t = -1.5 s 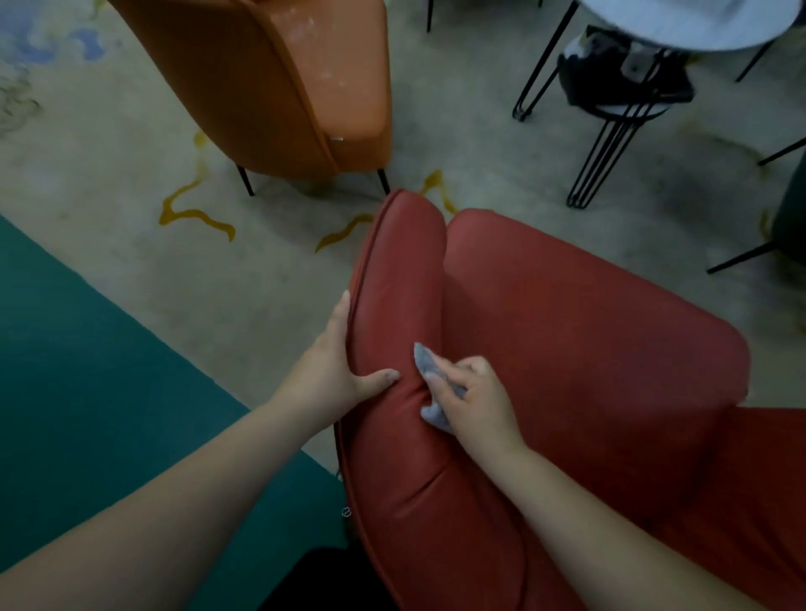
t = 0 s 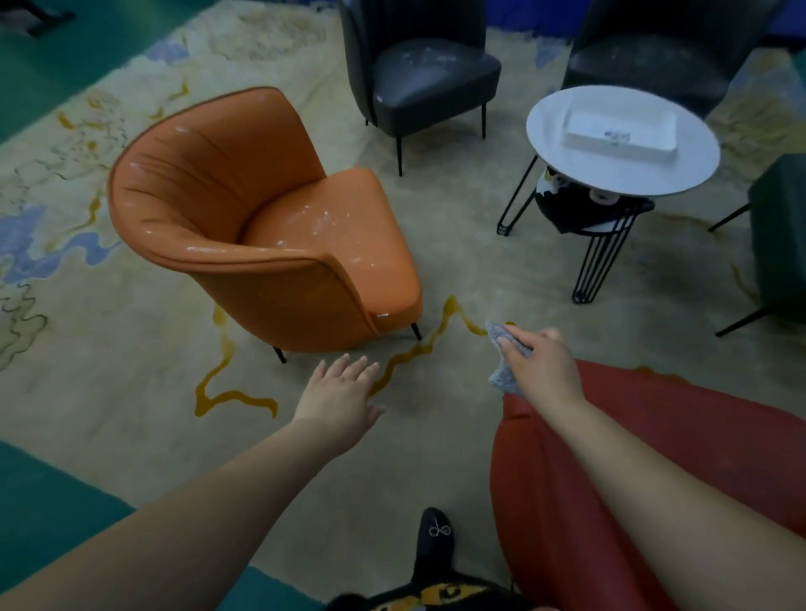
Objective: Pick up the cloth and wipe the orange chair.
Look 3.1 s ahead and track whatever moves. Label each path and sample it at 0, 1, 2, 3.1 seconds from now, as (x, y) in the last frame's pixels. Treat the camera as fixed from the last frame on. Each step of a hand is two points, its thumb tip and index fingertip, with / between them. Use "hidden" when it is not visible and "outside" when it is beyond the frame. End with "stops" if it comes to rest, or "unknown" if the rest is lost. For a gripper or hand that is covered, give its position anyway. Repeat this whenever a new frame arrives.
small blue-gray cloth: (506, 358) (507, 172) (389, 93) (347, 216)
left hand: (386, 397)/(378, 352) (406, 199)/(400, 177) (354, 172)/(328, 170) (377, 252)/(348, 264)
right hand: (502, 338)/(506, 322) (505, 154)/(510, 150) (379, 87)/(373, 84) (342, 217)/(329, 221)

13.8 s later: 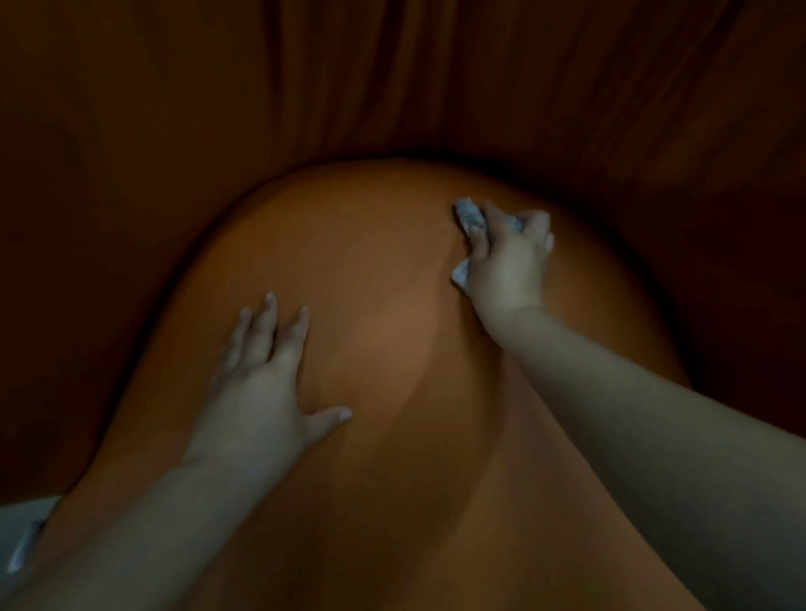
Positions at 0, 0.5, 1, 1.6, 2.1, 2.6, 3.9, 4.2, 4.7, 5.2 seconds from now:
small blue-gray cloth: (474, 239) (446, 313) (412, 403) hidden hidden hidden hidden hidden hidden hidden

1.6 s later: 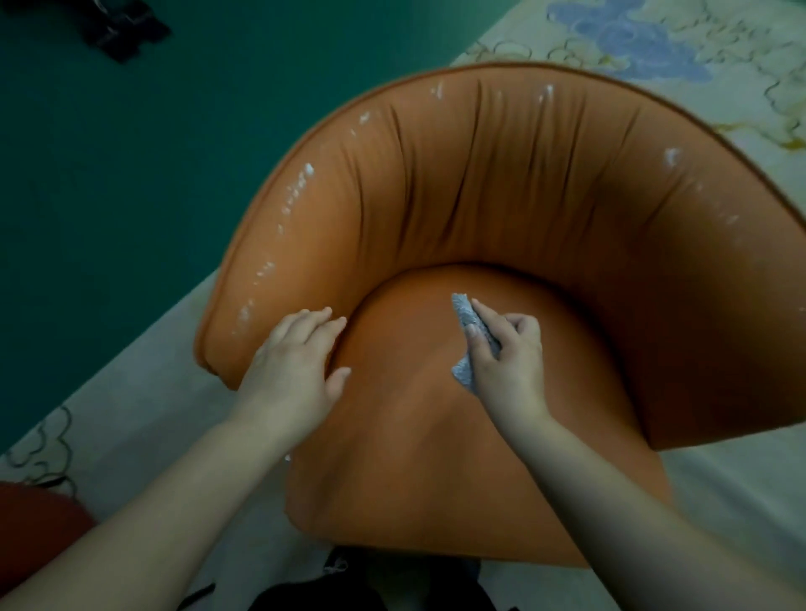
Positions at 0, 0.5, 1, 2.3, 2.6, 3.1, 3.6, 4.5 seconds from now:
small blue-gray cloth: (470, 338) (307, 307) (249, 290) (263, 241) (266, 220) (287, 188) (304, 171) (379, 111)
left hand: (346, 366)/(340, 313) (218, 316)/(225, 251) (209, 307)/(224, 242) (237, 257)/(235, 161) (250, 232)/(265, 148) (266, 210)/(285, 129) (268, 185)/(295, 113) (311, 150)/(357, 87)
right hand: (472, 327)/(473, 297) (310, 295)/(323, 267) (254, 280)/(275, 256) (266, 234)/(269, 203) (269, 220)/(269, 184) (284, 187)/(290, 156) (299, 173)/(303, 142) (381, 106)/(394, 85)

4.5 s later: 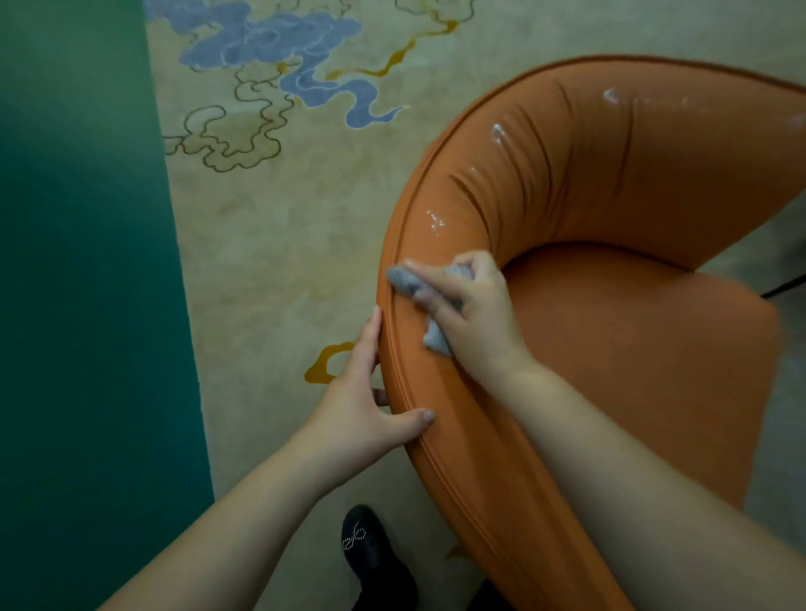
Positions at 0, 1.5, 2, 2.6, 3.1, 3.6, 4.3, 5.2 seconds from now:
small blue-gray cloth: (426, 296) (460, 177) (490, 146) (501, 125) (527, 105) (574, 89) (664, 100) (700, 117)
left hand: (439, 413)/(372, 300) (445, 237)/(421, 145) (456, 193)/(462, 101) (469, 158)/(496, 78) (488, 137)/(511, 69) (521, 117)/(553, 56) (568, 92)/(625, 48) unknown
right hand: (420, 290)/(410, 258) (455, 166)/(459, 139) (484, 139)/(495, 106) (500, 117)/(518, 95) (530, 93)/(547, 74) (583, 75)/(602, 62) (679, 81)/(706, 78) (709, 110)/(740, 106)

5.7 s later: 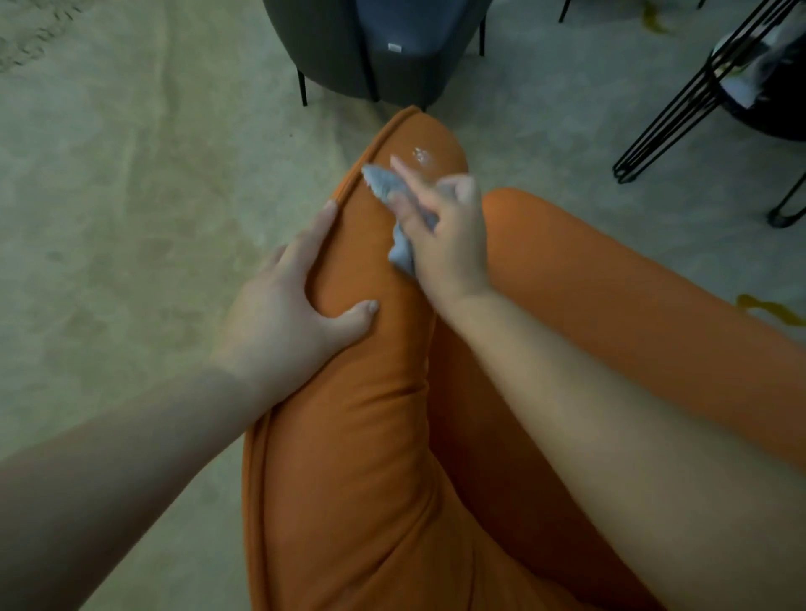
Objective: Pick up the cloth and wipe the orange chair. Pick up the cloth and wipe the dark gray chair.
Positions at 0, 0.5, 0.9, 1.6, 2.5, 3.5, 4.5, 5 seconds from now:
small blue-gray cloth: (397, 209) (396, 176) (400, 261) (447, 348) (359, 35) outside outside outside
right hand: (397, 194)/(403, 160) (396, 156)/(402, 126) (401, 257)/(406, 223) (455, 320)/(464, 285) outside outside outside outside

